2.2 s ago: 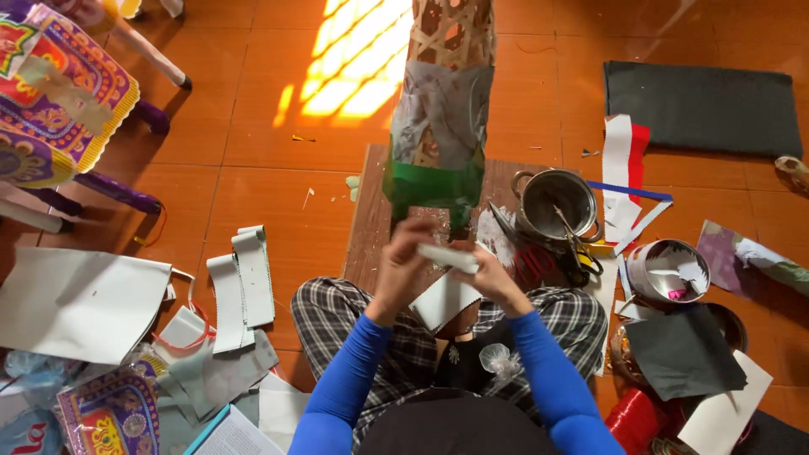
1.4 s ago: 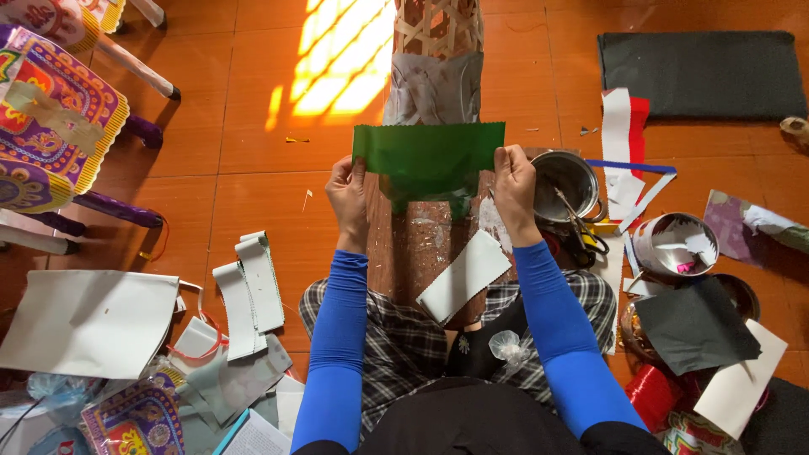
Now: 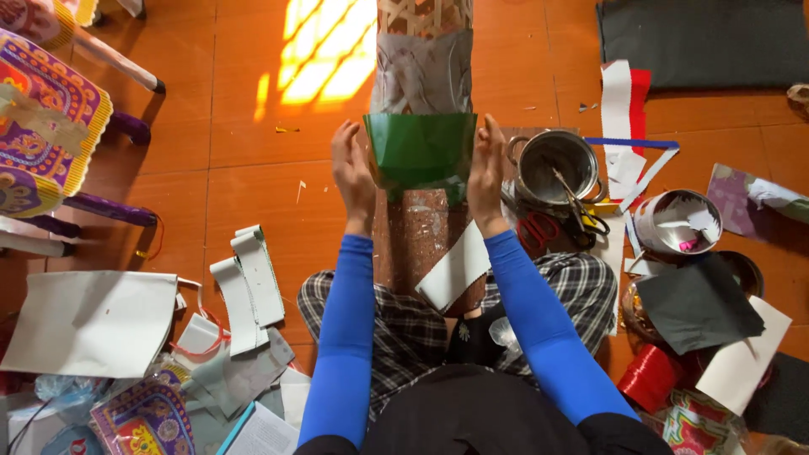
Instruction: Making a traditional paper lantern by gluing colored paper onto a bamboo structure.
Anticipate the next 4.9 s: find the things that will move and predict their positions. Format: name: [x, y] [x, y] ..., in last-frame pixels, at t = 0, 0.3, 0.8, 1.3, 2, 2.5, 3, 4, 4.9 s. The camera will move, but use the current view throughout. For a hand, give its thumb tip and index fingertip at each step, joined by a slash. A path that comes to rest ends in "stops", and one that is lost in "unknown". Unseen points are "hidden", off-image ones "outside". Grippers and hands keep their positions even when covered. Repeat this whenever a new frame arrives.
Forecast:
green paper strip with white back: [456, 267] [456, 267] [456, 267] [464, 268] [439, 263] [415, 250] [408, 238] [418, 244] [421, 238]
thin wooden glue brush: [569, 195] [569, 195] [569, 195] [573, 187] [542, 230] [427, 244] [428, 277] [415, 221] [565, 205]
left hand: [351, 146]/[350, 127] [372, 150]/[377, 125] [351, 165]/[342, 142] [437, 290]/[425, 277] [427, 275]/[427, 275] [427, 277]/[426, 274] [420, 269]/[429, 263] [423, 274]/[430, 272] [418, 267]/[420, 259]
right hand: [480, 143]/[484, 123] [468, 156]/[477, 118] [480, 165]/[493, 130] [587, 209]/[584, 197] [548, 237]/[536, 240] [461, 266]/[447, 249] [467, 303]/[460, 291] [442, 253]/[432, 232] [549, 240]/[547, 227]

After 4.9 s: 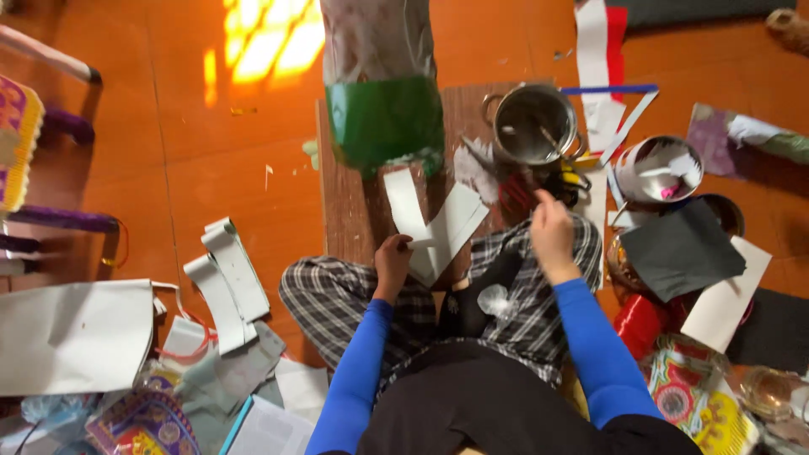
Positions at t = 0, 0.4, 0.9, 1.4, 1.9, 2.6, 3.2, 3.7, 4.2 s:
green paper strip with white back: [408, 215] [450, 228] [374, 72] [383, 76] [392, 90] [380, 88] [380, 75] stops
green paper strip with white back: [453, 227] [453, 227] [453, 227] [453, 227] [453, 227] [453, 227] [453, 227] [442, 236] [398, 224]
thin wooden glue brush: [554, 147] [554, 147] [554, 147] [554, 147] [554, 147] [554, 147] [540, 131] [551, 147] [509, 172]
left hand: [409, 245]/[410, 238] [437, 238]/[436, 225] [291, 101]/[274, 87] [300, 100]/[284, 56] [333, 105]/[333, 85] [329, 115]/[332, 90] [346, 188]/[358, 190] [418, 256]/[409, 252] [400, 247]/[392, 247]
right hand: [541, 204]/[537, 191] [463, 237]/[452, 207] [464, 56]/[459, 70] [460, 68]/[459, 86] [441, 97]/[452, 61] [436, 99]/[430, 69] [515, 145]/[525, 131] [552, 167]/[551, 167] [518, 199]/[508, 198]

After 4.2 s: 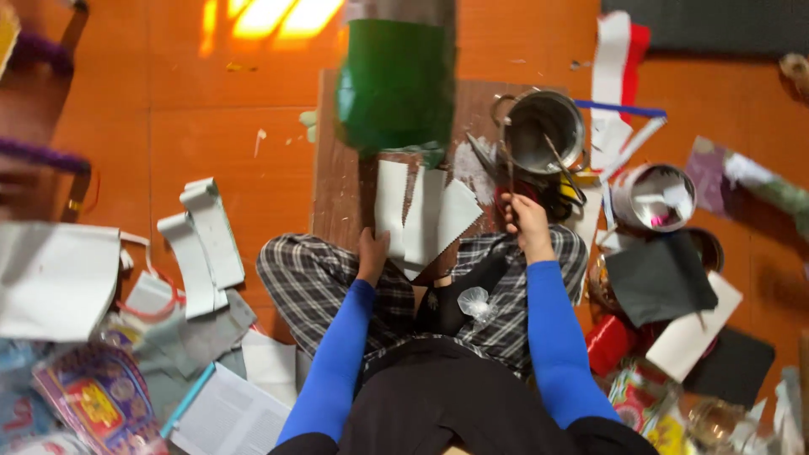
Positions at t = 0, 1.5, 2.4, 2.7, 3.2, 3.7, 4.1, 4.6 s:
green paper strip with white back: [391, 207] [384, 198] [386, 205] [392, 205] [391, 189] [427, 214] [397, 185] [378, 44]
thin wooden glue brush: [509, 167] [415, 268] [393, 184] [396, 181] [536, 151] [543, 140] stops
left hand: [390, 230]/[381, 228] [386, 226]/[396, 222] [385, 233]/[384, 232] [388, 245]/[389, 229] [387, 228]/[394, 222] [413, 211]/[410, 203] [390, 180]/[391, 173] [267, 38]/[280, 42]
right hand: [515, 195]/[505, 193] [436, 285]/[431, 275] [414, 214]/[407, 193] [422, 205]/[414, 190] [548, 185]/[548, 171] [422, 216]/[422, 198] [424, 223]/[414, 204] [485, 42]/[478, 32]

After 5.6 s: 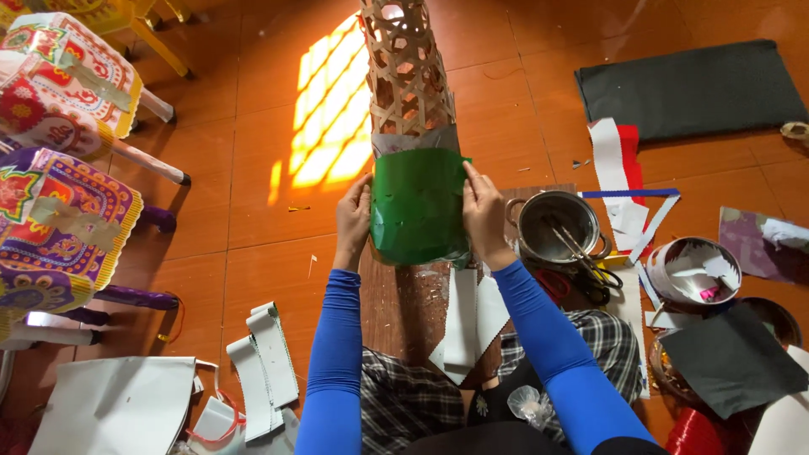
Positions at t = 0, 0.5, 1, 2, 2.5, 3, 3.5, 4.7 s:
green paper strip with white back: [418, 174] [416, 169] [413, 163] [390, 144] stops
green paper strip with white back: [461, 320] [461, 320] [461, 320] [461, 320] [461, 320] [475, 297] [493, 301] hidden
left hand: [368, 186]/[370, 174] [376, 192]/[382, 173] [364, 186]/[378, 175] [327, 221]/[340, 207] [411, 294]/[406, 288] [432, 326]/[422, 320] [439, 341]/[435, 339] unknown
right hand: [468, 181]/[467, 160] [461, 189]/[461, 167] [466, 186]/[463, 171] [483, 230]/[500, 212] [582, 311]/[576, 326] [587, 312]/[585, 325] [602, 308]/[605, 305] outside

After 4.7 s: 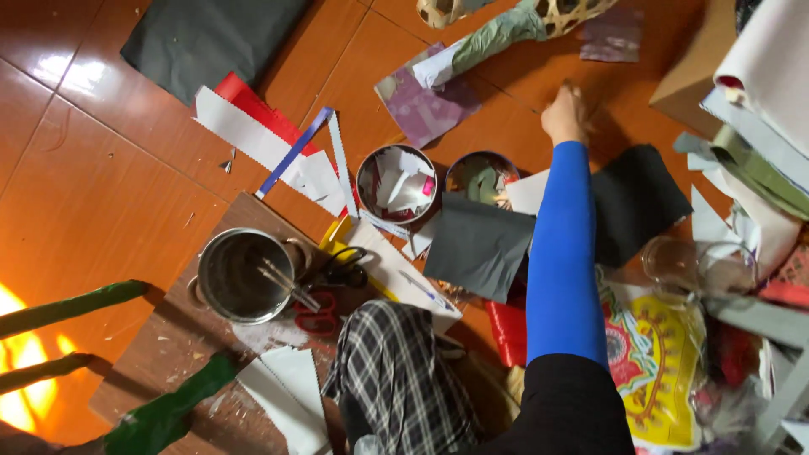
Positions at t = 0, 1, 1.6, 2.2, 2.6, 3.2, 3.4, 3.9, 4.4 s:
green paper strip with white back: hidden [322, 387] outside stops
thin wooden glue brush: [288, 287] [288, 287] [288, 287] [296, 280] [264, 314] [282, 368] outside outside outside
small purple paper square: [611, 35] [566, 49] outside outside outside outside outside outside outside
right hand: [557, 98]/[564, 85] [545, 79]/[550, 86] outside [328, 271]/[324, 268] [302, 323]/[288, 312] [301, 349]/[293, 349] [287, 433]/[285, 432] [293, 452]/[287, 442] outside

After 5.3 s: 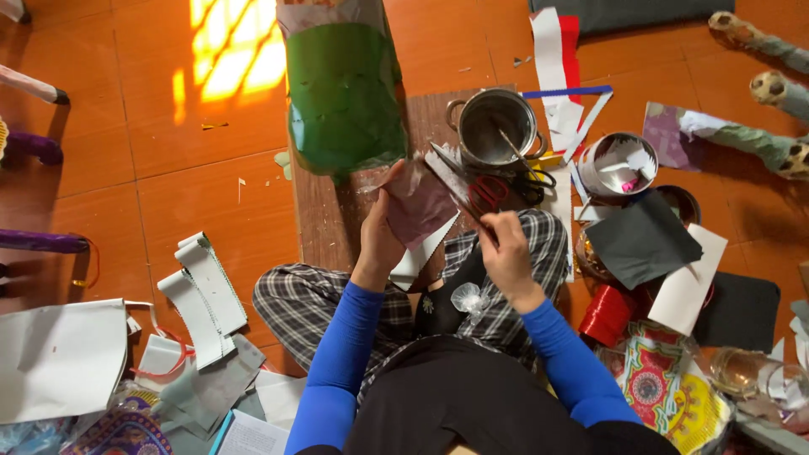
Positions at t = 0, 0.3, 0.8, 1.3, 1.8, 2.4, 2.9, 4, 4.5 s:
thin wooden glue brush: [458, 202] [431, 213] [424, 222] [446, 245] [498, 167] [519, 150] stops
small purple paper square: [418, 202] [416, 203] [419, 206] [415, 198] [417, 194] [420, 203] [422, 218] outside [353, 1]
left hand: [379, 188]/[400, 161] [365, 182]/[404, 160] [356, 182]/[399, 156] [351, 178]/[394, 155] [356, 180]/[398, 161] [375, 177]/[410, 168] [408, 246]/[413, 190] outside outside
right hand: [481, 228]/[485, 220] [467, 242]/[470, 233] [462, 253]/[462, 243] [475, 270]/[471, 262] [519, 192]/[517, 186] [445, 221]/[438, 216] [437, 209]/[436, 202] outside/[363, 8] [358, 1]/outside

